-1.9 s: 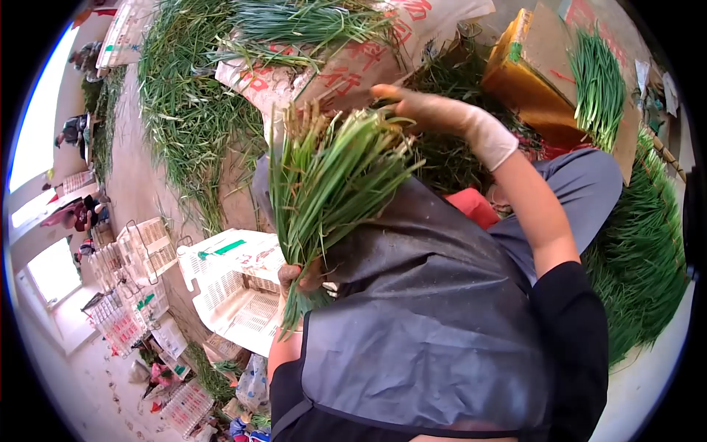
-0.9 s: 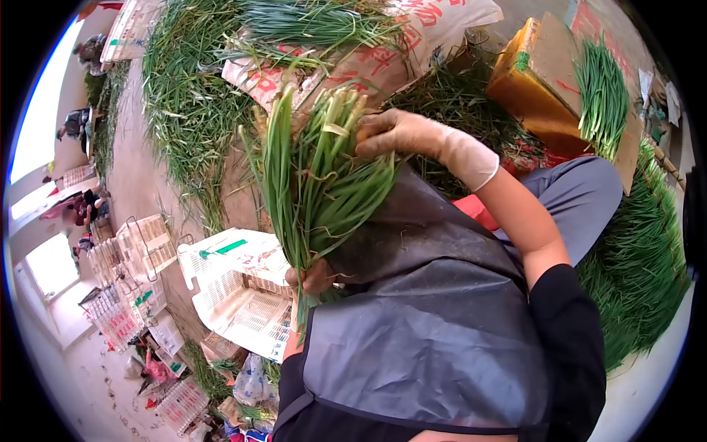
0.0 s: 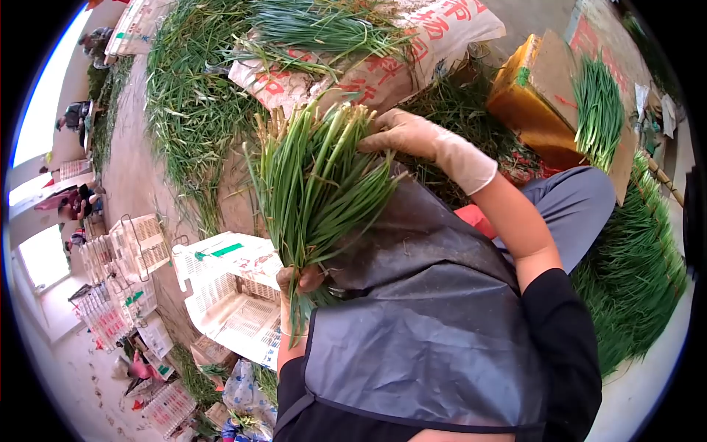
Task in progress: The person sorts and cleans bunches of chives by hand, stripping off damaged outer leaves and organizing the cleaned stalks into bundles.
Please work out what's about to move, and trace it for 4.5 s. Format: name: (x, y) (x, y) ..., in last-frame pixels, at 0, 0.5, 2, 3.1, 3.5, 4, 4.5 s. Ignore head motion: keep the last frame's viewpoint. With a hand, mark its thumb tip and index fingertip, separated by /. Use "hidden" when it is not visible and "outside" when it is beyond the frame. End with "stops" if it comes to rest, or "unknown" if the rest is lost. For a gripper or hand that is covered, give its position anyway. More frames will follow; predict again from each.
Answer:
right hand: (364, 150)/(362, 144) (453, 122)/(460, 110) (418, 81)/(416, 79) (357, 140)/(348, 134) (361, 134)/(356, 130) (456, 79)/(452, 75) (452, 85)/(442, 103)

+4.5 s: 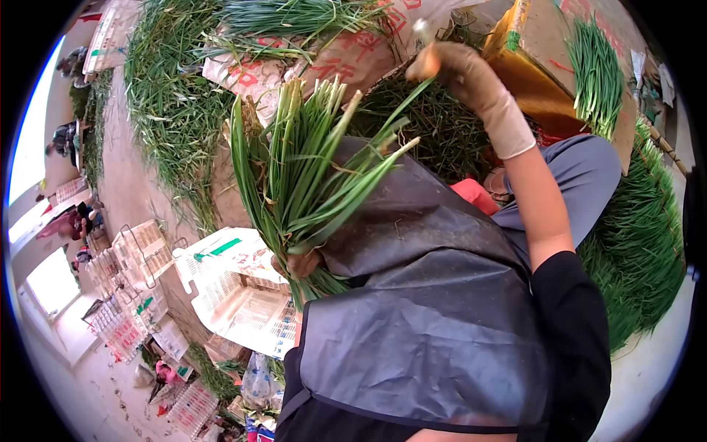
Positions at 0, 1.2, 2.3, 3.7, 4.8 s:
bunch of green chives: (298, 181) (296, 177) (302, 172) (307, 181) (329, 186)
left hand: (278, 257)/(291, 235) (274, 257)/(286, 238) (279, 252)/(288, 246) (283, 257)/(299, 239) (322, 259)/(314, 229)
right hand: (432, 54)/(423, 74) (355, 120)/(363, 126) (401, 129)/(396, 128) (437, 86)/(439, 55) (448, 74)/(446, 65)

